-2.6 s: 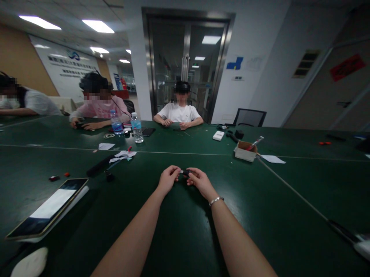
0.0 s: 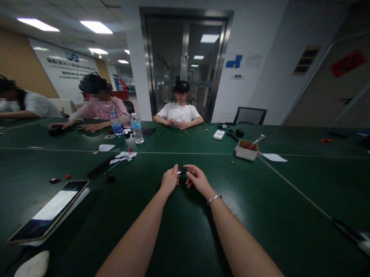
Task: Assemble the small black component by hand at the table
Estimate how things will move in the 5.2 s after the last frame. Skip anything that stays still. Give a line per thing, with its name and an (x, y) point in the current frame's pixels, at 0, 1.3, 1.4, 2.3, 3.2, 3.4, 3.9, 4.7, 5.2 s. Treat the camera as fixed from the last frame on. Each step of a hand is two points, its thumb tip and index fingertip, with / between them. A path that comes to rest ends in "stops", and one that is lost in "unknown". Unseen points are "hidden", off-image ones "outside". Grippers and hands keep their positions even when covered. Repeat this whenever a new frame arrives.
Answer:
left hand: (178, 165)/(179, 176) (179, 166)/(180, 167) (179, 166)/(180, 167) (178, 167)/(181, 167) (178, 168)/(181, 168) (178, 168)/(181, 168) (178, 168)/(181, 168) (178, 169)/(181, 169) (178, 170)/(182, 171)

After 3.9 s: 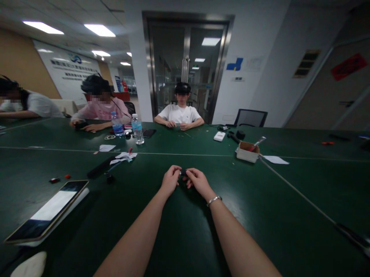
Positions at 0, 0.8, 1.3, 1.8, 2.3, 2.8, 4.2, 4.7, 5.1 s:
right hand: (185, 171)/(185, 171) (186, 173)/(185, 172) (186, 174)/(185, 172) (186, 176)/(186, 169) (187, 173)/(186, 168) (185, 179)/(188, 162) (187, 174)/(187, 166) (186, 175)/(186, 171) (186, 174)/(186, 171)

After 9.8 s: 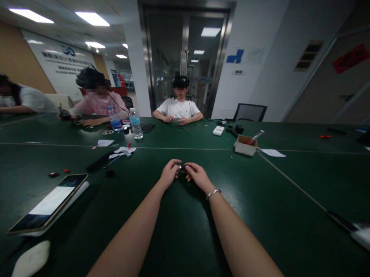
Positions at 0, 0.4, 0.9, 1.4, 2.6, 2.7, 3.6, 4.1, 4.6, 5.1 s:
right hand: (185, 167)/(183, 165) (184, 167)/(183, 166) (186, 167)/(186, 163) (186, 168)/(187, 160) (187, 170)/(188, 158) (187, 168)/(188, 159) (186, 167)/(186, 163) stops

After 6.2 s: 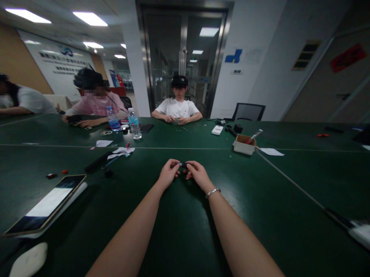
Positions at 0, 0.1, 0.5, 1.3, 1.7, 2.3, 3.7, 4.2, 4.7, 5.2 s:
left hand: (180, 165)/(179, 163) (180, 165)/(179, 163) (180, 164)/(179, 163) (180, 162)/(179, 168) (176, 161)/(178, 172) (179, 162)/(179, 170) (181, 165)/(179, 161) (181, 163)/(178, 170) (179, 162)/(178, 167) (180, 164)/(179, 165)

